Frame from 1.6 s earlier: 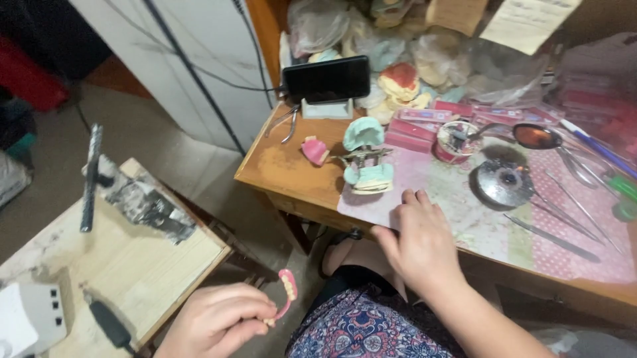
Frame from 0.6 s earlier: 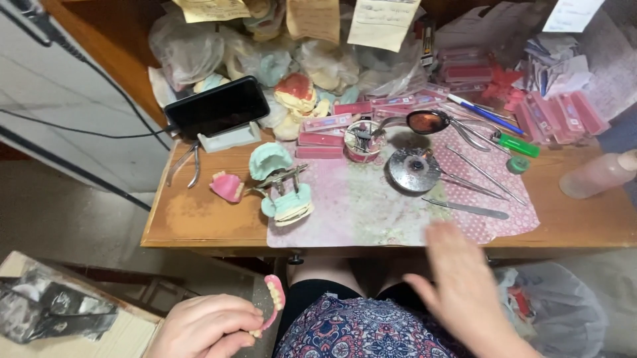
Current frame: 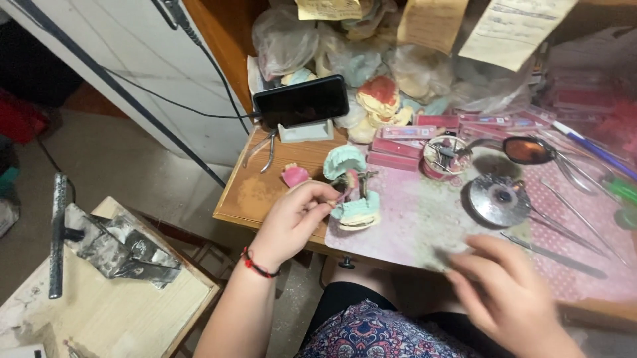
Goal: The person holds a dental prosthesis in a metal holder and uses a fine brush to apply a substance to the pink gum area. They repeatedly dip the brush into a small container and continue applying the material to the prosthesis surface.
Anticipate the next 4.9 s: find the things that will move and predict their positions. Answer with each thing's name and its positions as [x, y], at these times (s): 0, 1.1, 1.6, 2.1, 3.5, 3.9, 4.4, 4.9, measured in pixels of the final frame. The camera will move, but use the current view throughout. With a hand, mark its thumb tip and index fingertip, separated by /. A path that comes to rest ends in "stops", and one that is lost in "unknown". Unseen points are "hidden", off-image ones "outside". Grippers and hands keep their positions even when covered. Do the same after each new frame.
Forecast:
pink U-shaped lower denture: [349, 187] [338, 215] [353, 210] [356, 224] hidden [379, 259] [415, 265] [417, 263]
lower dental cast on metal articulator frame: [356, 208] [348, 213] [344, 210] [352, 221] [372, 232] [376, 241] [418, 254] [406, 255]
upper dental cast on metal articulator arm: [344, 162] [336, 166] [334, 165] [339, 168] [339, 218] [354, 188] [406, 217] [362, 187]
left hand: [329, 206]/[337, 198] [344, 238]/[341, 206] [341, 236]/[313, 188] [355, 180]/[354, 147] [367, 253]/[379, 198] [377, 200]/[376, 175] [423, 234]/[416, 192] [384, 183]/[381, 161]
right hand: [453, 277]/[456, 257] [357, 238]/[355, 195] [367, 236]/[382, 171] [367, 253]/[385, 178] [388, 244]/[401, 213] [421, 218]/[390, 193] [444, 190]/[408, 193] [458, 192]/[419, 208]

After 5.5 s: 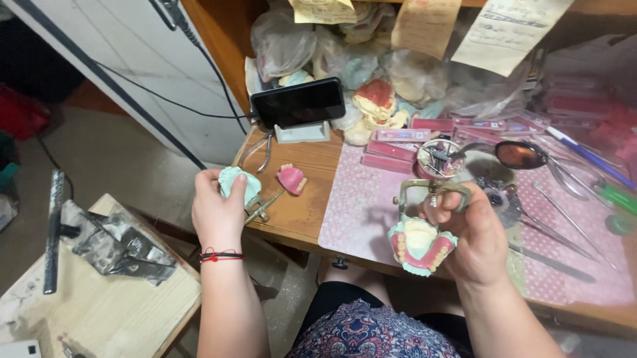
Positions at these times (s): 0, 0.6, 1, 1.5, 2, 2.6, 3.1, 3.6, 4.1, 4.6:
pink U-shaped lower denture: [422, 257] [421, 248] [427, 245] [410, 237] [406, 236] [281, 197] [347, 205] [411, 231] [371, 223] [342, 204]
lower dental cast on metal articulator frame: [422, 239] [424, 232] [427, 229] [412, 232] [409, 231] [272, 186] [337, 191] [400, 211] [367, 209] [333, 188]
upper dental cast on metal articulator arm: [240, 188] [245, 173] stops
thin metal wax spatula: [557, 237] [557, 237] [557, 237] [557, 237] [557, 237] [557, 237] [557, 237] [557, 237] [557, 237] [519, 212]
left hand: [244, 177]/[223, 176] [299, 195]/[283, 202] [411, 253]/[414, 205] [396, 247]/[393, 201] [383, 251]/[385, 197] [259, 202]/[258, 176] [327, 206]/[327, 180] [391, 227]/[383, 191] [361, 223]/[370, 192] [330, 205]/[328, 177]
right hand: [483, 202]/[448, 206] [481, 202]/[449, 205] [490, 230]/[444, 205] [426, 245]/[432, 199] [425, 245]/[432, 198] [335, 260]/[368, 190] [378, 247]/[391, 194] [396, 256]/[429, 194] [402, 255]/[423, 198] [531, 236]/[523, 236]

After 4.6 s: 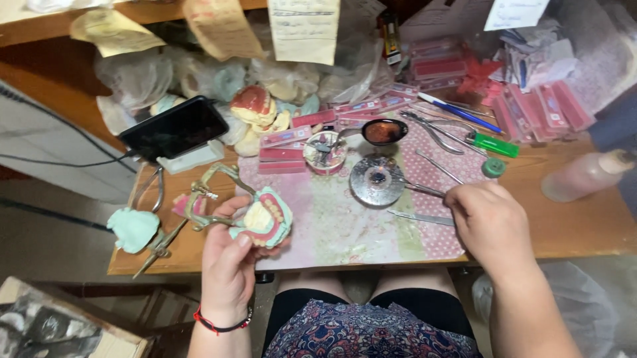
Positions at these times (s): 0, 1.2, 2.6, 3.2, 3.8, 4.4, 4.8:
pink U-shaped lower denture: [267, 228] [308, 223] [302, 222] [318, 219] [366, 218] [359, 201] [364, 205]
lower dental cast on metal articulator frame: [254, 215] [296, 209] [291, 209] [301, 207] [351, 204] [340, 189] [350, 190]
thin metal wax spatula: [430, 191] [479, 220] hidden [489, 197] [459, 195] [468, 195] [477, 191]
flat metal scalpel: [423, 218] [443, 222] [461, 176] stops
left hand: [250, 235]/[248, 203] [293, 232]/[282, 201] [290, 231]/[280, 199] [303, 227]/[293, 199] [353, 221]/[340, 186] [345, 213]/[333, 167] [349, 210]/[343, 169]
right hand: [457, 203]/[450, 205] [466, 234]/[463, 234] [605, 253]/outside [469, 187]/[461, 183] [468, 185]/[450, 182] [472, 186]/[457, 183] [477, 186]/[461, 182]

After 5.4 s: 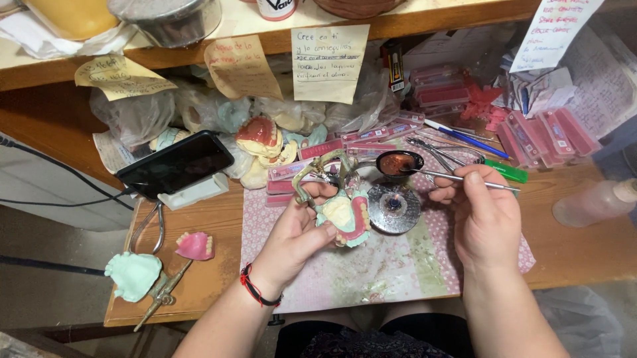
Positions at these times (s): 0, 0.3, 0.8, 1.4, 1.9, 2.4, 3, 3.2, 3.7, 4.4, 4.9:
pink U-shaped lower denture: [353, 224] [358, 228] [358, 238] [356, 242] [353, 239] [351, 237] [352, 239] [352, 239] [352, 240] [356, 244] [357, 244]
lower dental cast on metal articulator frame: [339, 209] [343, 213] [345, 221] [342, 225] [340, 220] [338, 220] [339, 221] [340, 222] stops
thin metal wax spatula: [462, 179] [462, 182] [431, 234] [417, 252] [453, 206] [446, 201] [447, 201] [447, 201] [448, 201] [411, 250] [413, 249]
left hand: [334, 229]/[331, 190] [337, 233]/[333, 194] [340, 240]/[339, 204] [336, 243]/[340, 205] [334, 236]/[336, 198] [329, 235]/[332, 198] [330, 239]/[334, 199] [330, 236]/[335, 198] [330, 239]/[335, 199] [335, 241]/[340, 202] [334, 241]/[341, 202]
right hand: [472, 176]/[460, 172] [464, 176]/[456, 173] [448, 228]/[431, 230] [424, 251]/[413, 250] [462, 198]/[451, 200] [460, 192]/[449, 194] [460, 192]/[449, 195] [459, 193]/[449, 195] [459, 193]/[449, 195] [418, 246]/[405, 245] [420, 245]/[408, 247]

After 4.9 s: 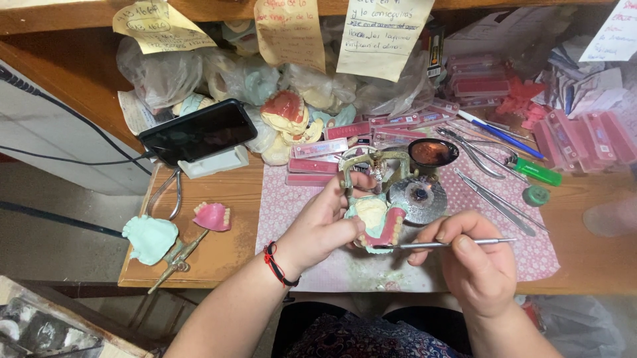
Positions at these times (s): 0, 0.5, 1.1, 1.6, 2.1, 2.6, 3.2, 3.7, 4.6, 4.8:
pink U-shaped lower denture: [384, 233] [383, 230] [367, 237] [368, 237] [370, 237] [369, 237] [368, 235] stops
lower dental cast on metal articulator frame: [372, 211] [371, 210] [358, 217] [357, 217] [359, 218] [359, 218] [358, 215] stops
thin metal wax spatula: [448, 244] [486, 207] [495, 174] [472, 204] [430, 239] [440, 238] [450, 264] [440, 241] [425, 240] [429, 242]
left hand: [361, 227]/[370, 188] [363, 223]/[366, 184] [350, 225]/[346, 191] [349, 226]/[347, 194] [351, 228]/[349, 196] [350, 225]/[345, 193] stops
right hand: [457, 240]/[442, 240] [509, 204]/[492, 204] [518, 166]/[498, 168] [496, 196]/[476, 199] [436, 233]/[423, 238] [447, 233]/[434, 233] [455, 268]/[441, 259] [455, 236]/[437, 238] [438, 237]/[419, 236] [441, 240]/[422, 238]

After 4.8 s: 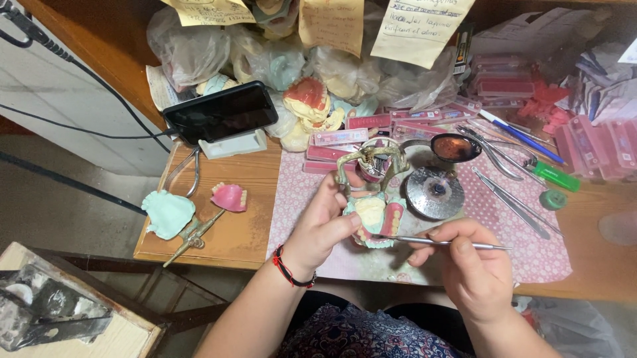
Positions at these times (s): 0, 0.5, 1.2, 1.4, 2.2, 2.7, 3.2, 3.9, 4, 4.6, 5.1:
pink U-shaped lower denture: [383, 227] [383, 227] [381, 226] [381, 225] [384, 226] [384, 224] [383, 225] [411, 248] [413, 249] [411, 250] [385, 212]
lower dental cast on metal articulator frame: [371, 209] [372, 209] [371, 207] [371, 206] [373, 205] [373, 205] [373, 205] [394, 227] [396, 229] [393, 243] [371, 218]
thin metal wax spatula: [445, 243] [465, 248] [535, 185] [532, 187] [505, 226] [468, 258] [476, 263] [450, 229] [453, 228] [437, 238] [488, 203]
left hand: [362, 218]/[361, 185] [364, 217]/[360, 179] [363, 217]/[359, 183] [363, 218]/[357, 182] [368, 223]/[357, 185] [368, 220]/[359, 183] [367, 221]/[357, 183] [384, 243]/[376, 194] [383, 251]/[373, 198] [389, 268]/[389, 242] [376, 244]/[367, 209]
right hand: [458, 241]/[437, 238] [474, 249]/[459, 243] [541, 180]/[532, 177] [538, 182]/[528, 179] [509, 222]/[490, 221] [475, 264]/[459, 255] [483, 274]/[466, 261] [390, 275]/[438, 246] [396, 277]/[443, 247] [419, 286]/[425, 239] [491, 207]/[483, 177]

